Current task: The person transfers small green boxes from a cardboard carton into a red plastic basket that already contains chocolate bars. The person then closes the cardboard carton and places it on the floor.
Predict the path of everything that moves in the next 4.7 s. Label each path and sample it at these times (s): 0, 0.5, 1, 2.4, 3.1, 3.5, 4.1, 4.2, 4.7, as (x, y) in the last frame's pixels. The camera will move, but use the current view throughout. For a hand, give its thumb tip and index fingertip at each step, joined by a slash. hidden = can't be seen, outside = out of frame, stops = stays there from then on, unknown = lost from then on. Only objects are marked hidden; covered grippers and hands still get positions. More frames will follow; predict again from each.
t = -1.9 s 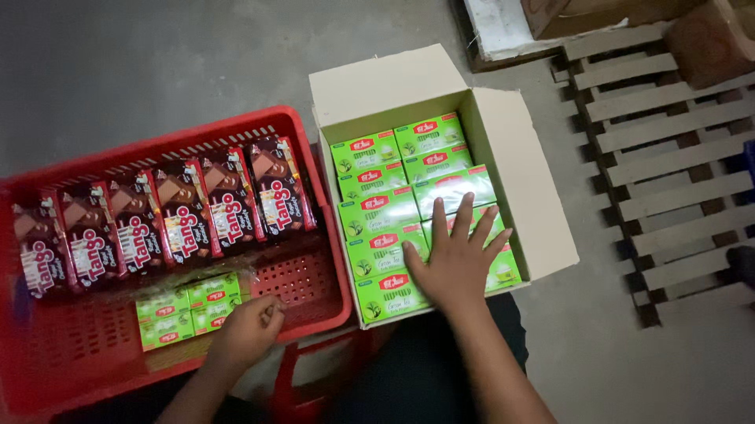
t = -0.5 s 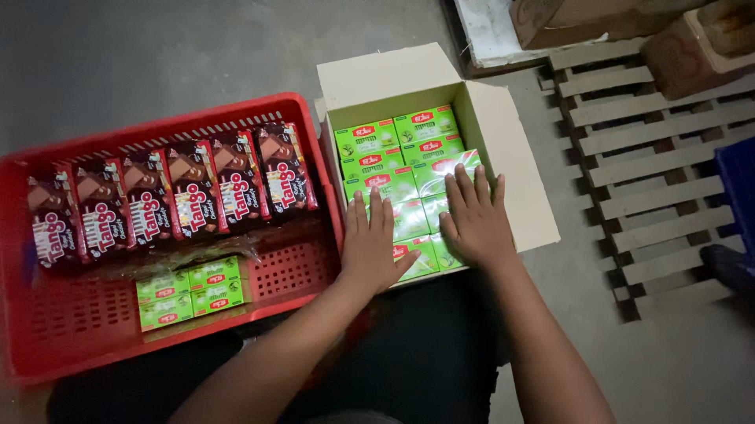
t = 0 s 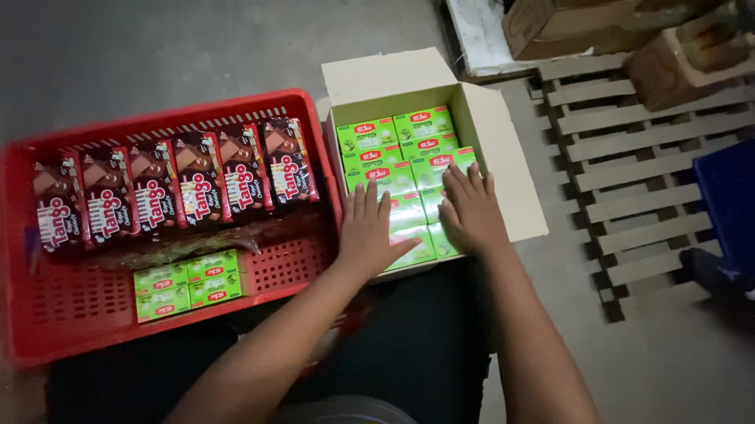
green tea box: (212, 266) (212, 266) (212, 266) (227, 283) (184, 262) (245, 271) (370, 238) (397, 214) (392, 138)
left hand: (421, 251)/(386, 201) (251, 275)/(258, 267) (156, 317)/(160, 304) (233, 281)/(246, 273) (183, 267)/(173, 232) (208, 264)/(210, 265) (296, 273)/(304, 261) (314, 285)/(309, 261) (330, 292)/(322, 288)
right hand: (443, 207)/(445, 180) (377, 278)/(366, 274) (341, 300)/(313, 279) (339, 313)/(327, 291) (315, 304)/(317, 288) (278, 321)/(277, 276) (388, 278)/(398, 227) (416, 255)/(432, 205) (414, 166)/(408, 126)

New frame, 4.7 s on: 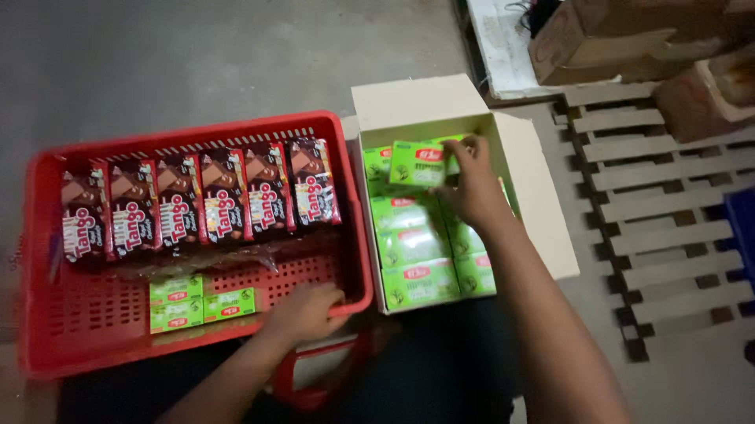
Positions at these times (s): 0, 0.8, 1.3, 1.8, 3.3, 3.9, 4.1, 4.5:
green tea box: (422, 164) (397, 184) (402, 180) stops
green tea box: (229, 304) (229, 304) (229, 304) (229, 304) (253, 305) (249, 305) (254, 295) (213, 275)
left hand: (349, 319)/(339, 313) (350, 325)/(340, 315) (348, 326)/(340, 317) (344, 328)/(338, 317) (252, 322)/(266, 282) (268, 294)/(266, 276) (259, 316)/(272, 282) (205, 279)/(188, 262)
right hand: (444, 194)/(440, 153) (377, 221)/(388, 178) (384, 222)/(386, 190) (393, 287)/(384, 278) (348, 301)/(349, 297) (355, 306)/(353, 299) (339, 304)/(341, 300) (324, 297)/(326, 290)

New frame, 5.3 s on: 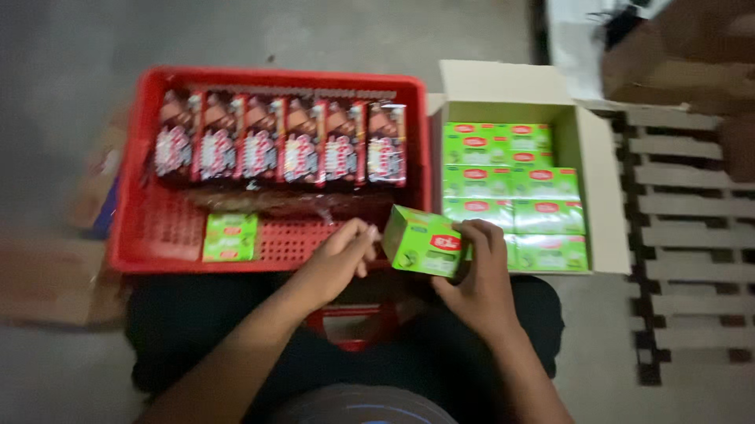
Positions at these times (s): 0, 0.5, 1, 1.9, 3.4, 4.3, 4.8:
green tea box: (425, 241) (568, 161) (534, 154) (541, 158) (557, 157) stops
left hand: (371, 238)/(374, 248) (374, 255)/(362, 258) (368, 253)/(362, 258) (363, 256)/(356, 263) (317, 251)/(321, 247) (265, 226)/(260, 209) (258, 222)/(255, 223)
right hand: (444, 281)/(458, 230) (584, 194)/(613, 150) (545, 182)/(564, 127) (529, 187)/(548, 157) (396, 269)/(393, 254) (401, 265)/(399, 255) (406, 276)/(397, 276)

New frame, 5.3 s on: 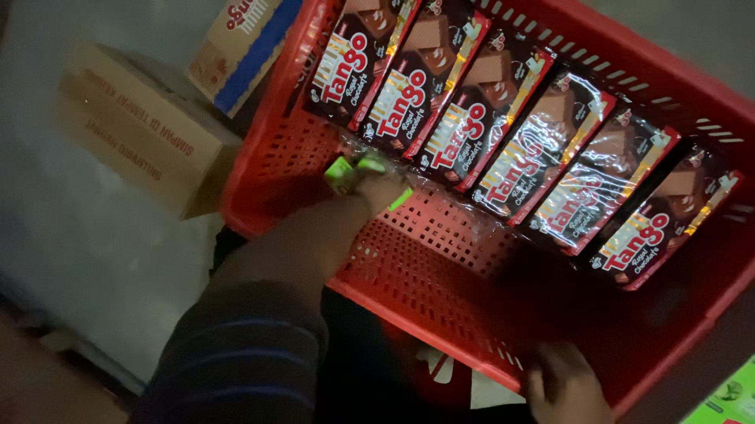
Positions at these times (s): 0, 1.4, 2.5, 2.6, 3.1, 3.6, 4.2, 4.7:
green tea box: (385, 183) outside outside outside outside outside outside outside
left hand: (402, 188)/(399, 197) (594, 411)/(524, 348) (542, 386)/(514, 370) (539, 383)/(512, 366) (531, 375)/(513, 362) (533, 378)/(515, 363) (529, 373)/(511, 360) (529, 373)/(509, 357)
right hand: (537, 375)/(527, 353) outside outside outside outside outside outside outside

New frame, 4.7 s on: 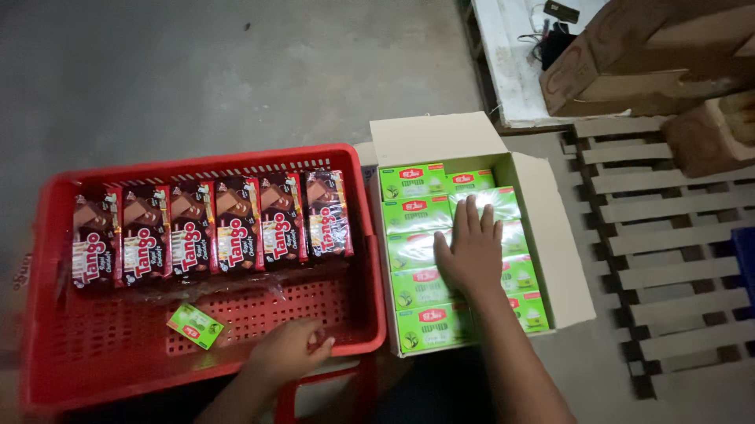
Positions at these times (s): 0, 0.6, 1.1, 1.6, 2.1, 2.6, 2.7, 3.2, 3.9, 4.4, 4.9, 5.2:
green tea box: (195, 326) (195, 326) (195, 326) (195, 326) (198, 325) (212, 330) (227, 328) (205, 329) (322, 385) (481, 266) (469, 194) (463, 188)
left hand: (331, 349)/(317, 351) (326, 353)/(309, 360) (212, 384)/(214, 380) (186, 349)/(187, 333) (210, 324)/(198, 310) (171, 331)/(151, 307) (211, 310)/(188, 296) (210, 329)/(191, 321) (326, 421)/(320, 365) (388, 366)/(372, 302) (396, 366)/(378, 293) (398, 367)/(379, 294)
right hand: (439, 239)/(464, 207) (437, 306)/(448, 275) (335, 363)/(328, 344) (342, 335)/(348, 316) (367, 344)/(358, 331) (371, 348)/(363, 340) (381, 352)/(375, 337) (364, 342)/(359, 330) (346, 415)/(327, 350) (500, 306)/(506, 258) (499, 213)/(492, 180) (490, 211)/(485, 178)

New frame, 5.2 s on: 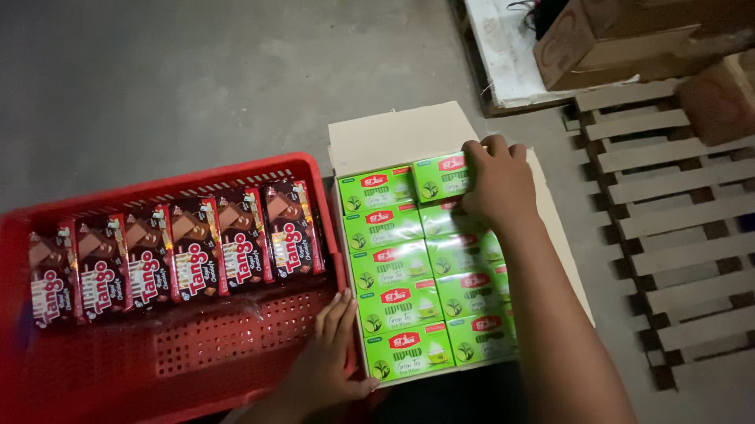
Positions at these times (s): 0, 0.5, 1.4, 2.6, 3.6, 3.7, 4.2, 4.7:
cardboard carton: (429, 264) (429, 264) (429, 264) (429, 257) (425, 282) (427, 287) (428, 261) (435, 252)
left hand: (381, 389)/(356, 308) (380, 390)/(357, 307) (381, 392)/(357, 309) (360, 384)/(342, 326) (370, 423)/(380, 422) (363, 416)/(382, 397) outside/(390, 376) (370, 272)/(358, 240)
right hand: (478, 201)/(469, 163) (417, 216)/(431, 172) (376, 272)/(387, 226) (501, 374)/(537, 366) outside outside/(525, 413) (417, 379)/(434, 335) (425, 324)/(441, 274)

